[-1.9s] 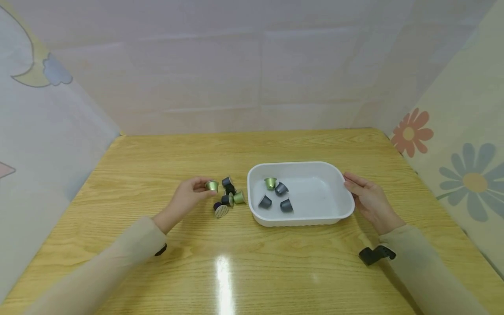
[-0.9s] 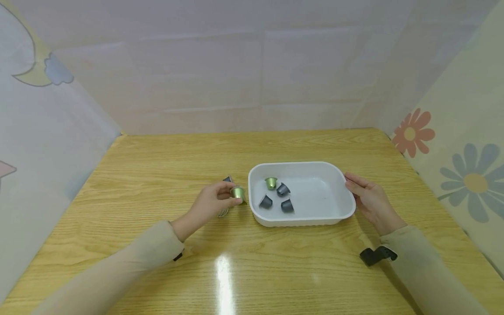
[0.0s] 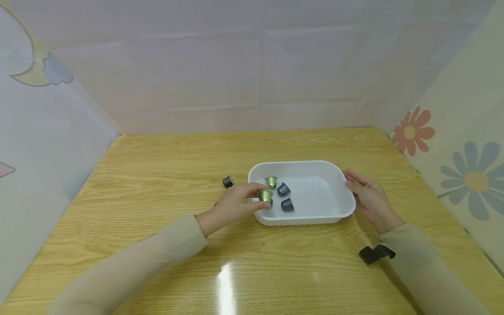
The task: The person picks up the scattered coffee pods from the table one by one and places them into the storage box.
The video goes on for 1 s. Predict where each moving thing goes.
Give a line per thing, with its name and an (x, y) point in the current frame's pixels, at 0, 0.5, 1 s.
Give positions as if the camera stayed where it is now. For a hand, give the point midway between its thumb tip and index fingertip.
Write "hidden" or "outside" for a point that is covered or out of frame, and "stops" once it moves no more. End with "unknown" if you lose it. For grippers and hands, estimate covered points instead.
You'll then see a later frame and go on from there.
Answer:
green coffee pod: (265, 196) (272, 202) (269, 214)

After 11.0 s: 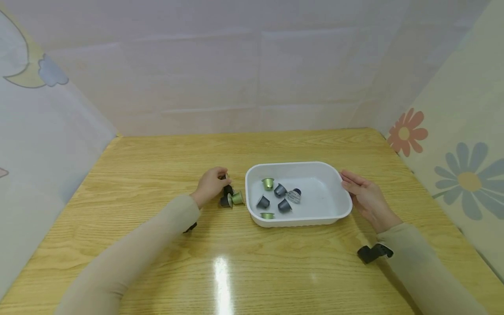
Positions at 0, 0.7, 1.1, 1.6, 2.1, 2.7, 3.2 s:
dark gray coffee pod: (224, 178) (222, 171) (230, 163) (242, 163) (257, 167) (273, 170) (286, 170)
left hand: (234, 175) (234, 170) (241, 162) (253, 162) (267, 166) (286, 170) (298, 171)

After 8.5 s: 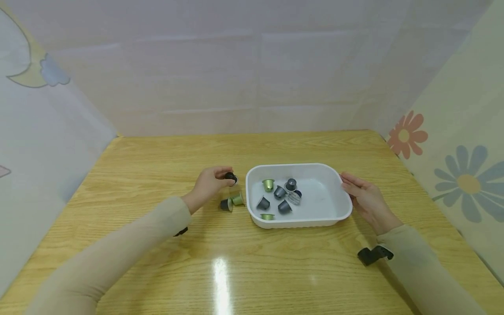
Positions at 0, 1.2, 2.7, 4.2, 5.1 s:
black coffee pod: (231, 179) (255, 179) (293, 206) (286, 214) (286, 214)
left hand: (238, 175) (264, 175) (302, 207) (259, 181) (248, 192)

